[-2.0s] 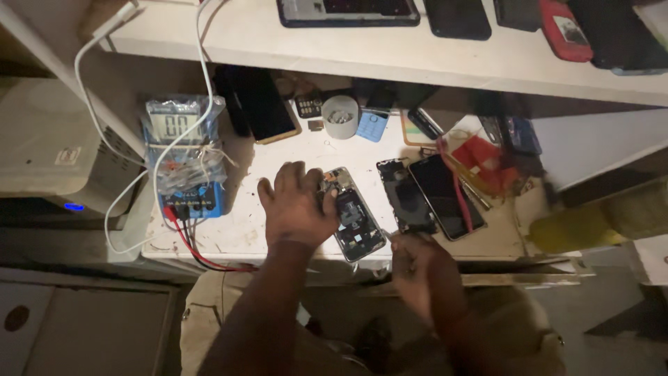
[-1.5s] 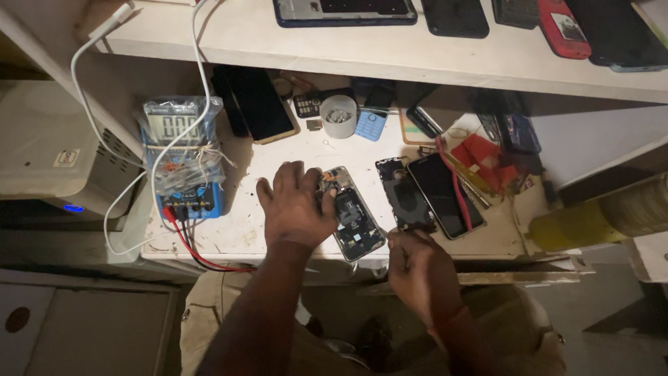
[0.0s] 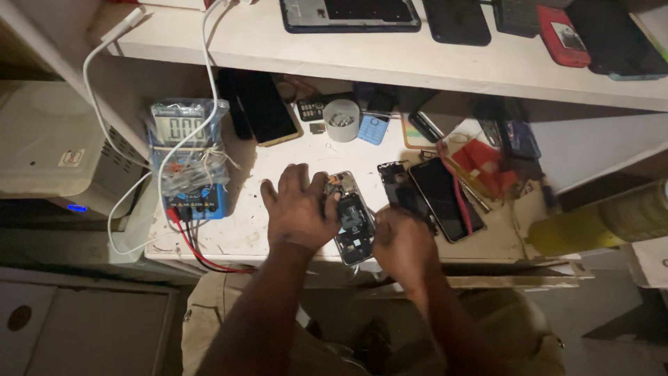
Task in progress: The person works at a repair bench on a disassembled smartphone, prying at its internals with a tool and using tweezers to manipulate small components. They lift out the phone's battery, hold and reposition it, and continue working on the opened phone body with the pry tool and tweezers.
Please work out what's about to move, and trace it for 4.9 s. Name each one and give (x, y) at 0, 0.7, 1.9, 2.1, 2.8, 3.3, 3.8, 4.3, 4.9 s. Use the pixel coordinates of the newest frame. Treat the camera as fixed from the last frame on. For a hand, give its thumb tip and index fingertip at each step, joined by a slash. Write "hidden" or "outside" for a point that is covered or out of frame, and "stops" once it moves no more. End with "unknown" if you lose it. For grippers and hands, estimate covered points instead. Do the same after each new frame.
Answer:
metal tweezers: (372, 214) (363, 193) (363, 192) (362, 192) (363, 192) (368, 188) (373, 184) (378, 180) (376, 242)
left hand: (333, 200)/(320, 175) (335, 200)/(320, 174) (334, 200)/(321, 174) (335, 201)/(322, 175) (335, 201)/(321, 175) (336, 200)/(322, 177) (337, 200)/(323, 175) (321, 206)/(302, 180) (312, 190)/(305, 181)
right hand: (382, 222)/(377, 223) (372, 198)/(369, 200) (372, 198)/(367, 197) (371, 197)/(367, 196) (370, 197)/(366, 195) (364, 185)/(362, 190) (360, 183)/(357, 184) (379, 190)/(374, 194) (374, 244)/(372, 227)

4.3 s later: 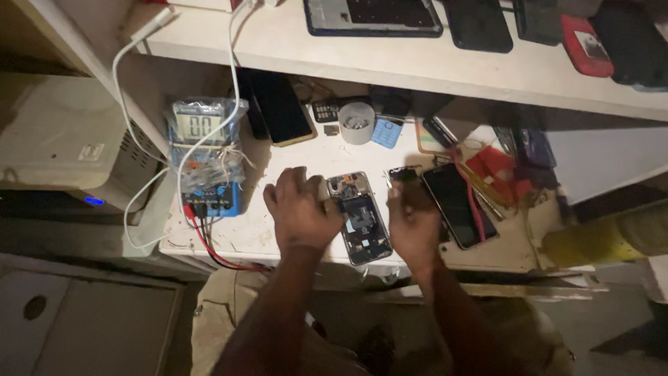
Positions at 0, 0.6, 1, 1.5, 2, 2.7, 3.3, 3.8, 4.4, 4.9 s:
opened smartphone body: (359, 218) (354, 216) (356, 216) (355, 216) (356, 215) (359, 205) stops
metal tweezers: (389, 184) (386, 245) (387, 235) (386, 233) (382, 242) (406, 231) (399, 241) (405, 228) (398, 224) (399, 227)
left hand: (331, 208)/(313, 181) (323, 192)/(316, 182) (325, 187)/(317, 181) (318, 185)/(310, 172) (331, 202)/(329, 181) (365, 224)/(345, 180) stops
right hand: (390, 194)/(384, 197) (384, 247)/(383, 230) (384, 240)/(381, 222) (386, 238)/(383, 222) (378, 247)/(376, 227) (412, 247)/(410, 234) (407, 255)/(400, 243) (428, 242)/(412, 221) (412, 225)/(390, 221) (410, 246)/(388, 236)

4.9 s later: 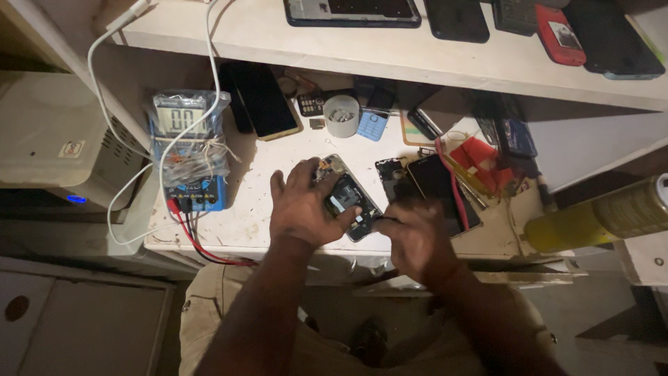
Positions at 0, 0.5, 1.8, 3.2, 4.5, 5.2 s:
left hand: (357, 215)/(332, 176) (356, 213)/(332, 175) (328, 185)/(303, 170) (328, 186)/(306, 168) (305, 189)/(298, 178) (307, 191)/(300, 178)
right hand: (397, 238)/(376, 228) (382, 258)/(361, 243) (379, 249)/(368, 236) (370, 243)/(355, 224) (353, 229)/(339, 214) (368, 247)/(352, 223)

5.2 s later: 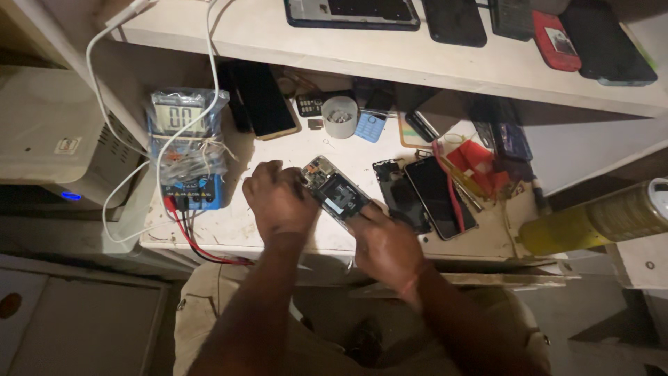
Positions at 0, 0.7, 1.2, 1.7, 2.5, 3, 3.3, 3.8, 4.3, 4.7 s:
opened smartphone body: (341, 194) (340, 194) (339, 195) (339, 196) (342, 194) (345, 196) (347, 196) (335, 185) (335, 185) (328, 189)
metal tweezers: hidden hidden hidden (355, 206) (342, 215) (354, 202) (369, 228) (358, 214) (362, 197) (351, 204)
left hand: (304, 191)/(298, 178) (300, 187)/(299, 173) (295, 186)/(299, 176) (298, 186)/(301, 178) (304, 183)/(302, 176) (309, 185)/(302, 179) (307, 184)/(299, 179) (305, 189)/(301, 177) (325, 205)/(311, 183) (324, 226)/(319, 188)
right hand: (364, 248)/(348, 224) (348, 228)/(335, 215) (335, 217)/(328, 207) (352, 204)/(349, 194) (339, 219)/(340, 212) (360, 223)/(354, 215) (365, 234)/(366, 233) (359, 219)/(354, 209) (360, 203)/(362, 186) (356, 209)/(354, 195)

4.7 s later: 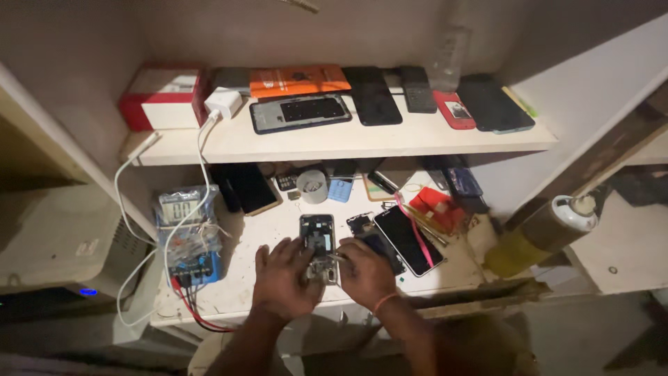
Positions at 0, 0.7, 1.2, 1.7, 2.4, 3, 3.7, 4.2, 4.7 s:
metal tweezers: (338, 258) (355, 246) (359, 272) (378, 278) (373, 332) (389, 325) (407, 316) (365, 280) (363, 279)
left hand: (316, 282)/(307, 248) (324, 294)/(306, 253) (319, 298)/(308, 252) (320, 298)/(308, 254) (321, 298)/(308, 253) (324, 297)/(310, 246) outside (323, 282)/(308, 246) (325, 280)/(307, 248)
right hand: (343, 261)/(339, 250) (362, 258)/(352, 240) (373, 292)/(362, 271) (379, 281)/(376, 277) (369, 331)/(365, 331) (374, 367)/(375, 352) (408, 307)/(387, 308) (362, 287)/(362, 283) (361, 281)/(355, 276)

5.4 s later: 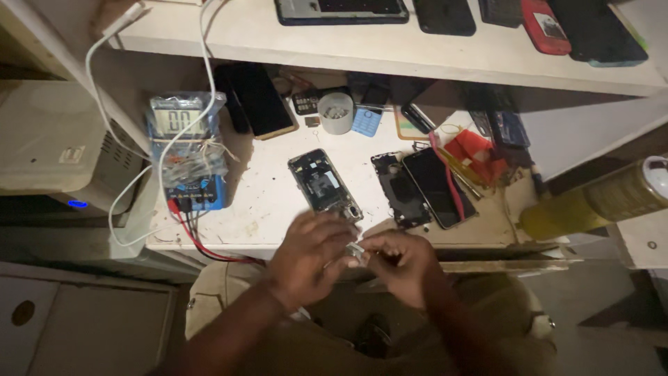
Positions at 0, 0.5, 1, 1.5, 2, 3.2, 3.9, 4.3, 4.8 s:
metal tweezers: (374, 253) (392, 269) (390, 225) (402, 216) (390, 231) (382, 231) (387, 234) (385, 234) (382, 230)
left hand: (351, 260)/(356, 238) (320, 257)/(323, 260) (328, 224)/(316, 222) (334, 225)/(314, 185) stops
right hand: (367, 260)/(361, 249) (383, 274)/(379, 265) (382, 230)/(377, 215) (411, 217)/(396, 202) (373, 228)/(375, 221) (369, 230)/(369, 221) stops

